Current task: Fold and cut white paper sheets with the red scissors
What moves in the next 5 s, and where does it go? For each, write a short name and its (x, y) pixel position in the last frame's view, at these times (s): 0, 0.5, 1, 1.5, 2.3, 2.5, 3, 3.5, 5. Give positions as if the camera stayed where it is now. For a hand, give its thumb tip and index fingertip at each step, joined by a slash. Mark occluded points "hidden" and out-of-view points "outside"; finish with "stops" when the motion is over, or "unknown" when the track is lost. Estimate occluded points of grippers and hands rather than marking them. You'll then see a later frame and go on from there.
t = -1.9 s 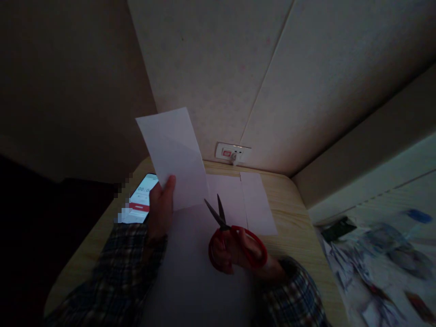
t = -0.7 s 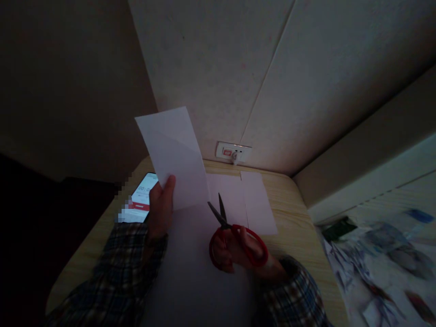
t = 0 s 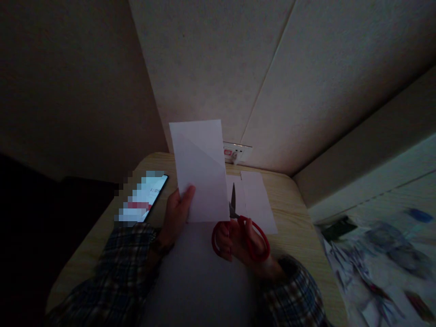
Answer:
left hand: (194, 186)/(196, 186) (194, 186)/(196, 186) (193, 185)/(194, 183) (195, 186)/(196, 188) (191, 187)/(192, 191) (191, 188)/(193, 193) (197, 192)/(198, 197) (196, 188)/(197, 193) (195, 188)/(198, 193)

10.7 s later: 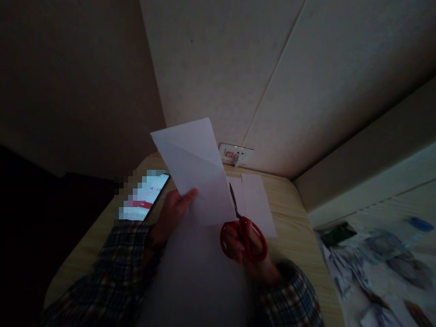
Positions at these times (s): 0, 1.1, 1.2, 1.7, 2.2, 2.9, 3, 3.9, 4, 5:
red-handled scissors: (240, 219) (239, 219) (240, 219) (241, 219) (242, 219) (241, 218) (241, 218) (245, 216) (289, 208) (274, 211)
creased white paper sheet: (197, 172) (202, 177) (202, 177) (202, 176) (202, 176) (204, 179) (203, 178) (201, 178) (182, 169) (211, 237)
left hand: (198, 189)/(200, 191) (201, 192)/(203, 199) (201, 192)/(204, 198) (201, 193)/(202, 200) (201, 192)/(203, 198) (203, 194)/(203, 200) (202, 194)/(202, 202) (197, 192)/(199, 197) (188, 184)/(191, 185) (204, 231)/(205, 227)
right hand: (247, 216)/(234, 241) (248, 217)/(237, 248) (248, 218)/(238, 249) (247, 219)/(241, 252) (248, 216)/(242, 251) (248, 214)/(241, 249) (248, 215)/(243, 250) (262, 212)/(255, 241) (287, 204)/(277, 222) unknown

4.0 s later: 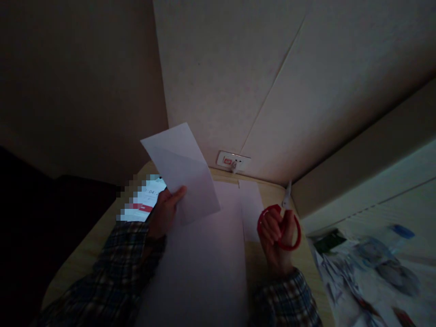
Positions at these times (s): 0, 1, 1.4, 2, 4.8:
red-handled scissors: (282, 213) (269, 216) (263, 217) (263, 209) (302, 235)
creased white paper sheet: (184, 174) (210, 240) (210, 236) (219, 221) (201, 187)
left hand: (190, 189)/(192, 190) (204, 233)/(205, 230) (204, 216)/(203, 213) (209, 205)/(209, 186) (201, 202)/(195, 183)

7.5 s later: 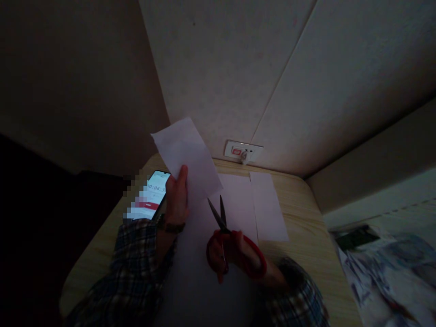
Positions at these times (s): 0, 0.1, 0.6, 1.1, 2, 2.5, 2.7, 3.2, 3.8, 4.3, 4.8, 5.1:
red-handled scissors: hidden (227, 234) (233, 228) (237, 225) (239, 220) (239, 220) (240, 220) (241, 219) (240, 218) (240, 217) (269, 207) (273, 217)
creased white paper sheet: (190, 162) (190, 161) (187, 160) (194, 161) (191, 157) (192, 156) (193, 157) (194, 158) (198, 161) (199, 162) (214, 176) (222, 203)
left hand: (185, 166)/(186, 164) (185, 166)/(186, 164) (185, 166)/(183, 162) (190, 168)/(189, 166) (188, 167)/(188, 163) (190, 168)/(189, 164) (191, 169)/(192, 166) (192, 169)/(189, 164) (194, 170)/(193, 167) (195, 170)/(195, 168) (208, 178)/(209, 177) (218, 196)/(225, 187)

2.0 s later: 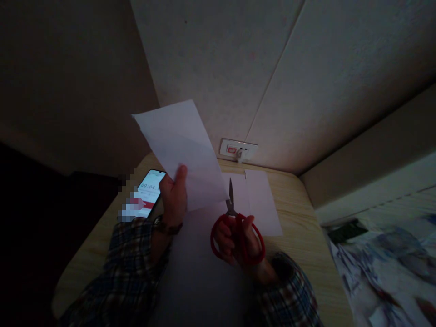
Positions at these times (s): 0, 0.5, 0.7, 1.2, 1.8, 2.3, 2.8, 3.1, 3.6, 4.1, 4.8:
red-handled scissors: (233, 216) (233, 216) (234, 216) (235, 215) (235, 215) (234, 213) (263, 203) (267, 212) (258, 214) (248, 214) (245, 232)
creased white paper sheet: (185, 155) (186, 154) (188, 155) (188, 157) (192, 159) (193, 160) (209, 173) (217, 200) (226, 197) (218, 201) (198, 185)
left hand: (183, 165)/(183, 161) (184, 166)/(184, 162) (186, 167)/(187, 164) (186, 167)/(184, 162) (189, 168)/(188, 165) (190, 168)/(190, 166) (203, 175)/(204, 175) (213, 193)/(220, 185) (201, 180)/(207, 165) (206, 182)/(208, 175) (190, 171)/(189, 166)
right hand: (253, 214)/(227, 236) (252, 213)/(229, 237) (252, 210)/(227, 235) (253, 213)/(229, 236) (249, 210)/(230, 235) (245, 211)/(226, 235) (256, 204)/(249, 214) (258, 207)/(257, 200) (247, 212)/(254, 224) (235, 216)/(246, 226) (259, 228)/(247, 263)

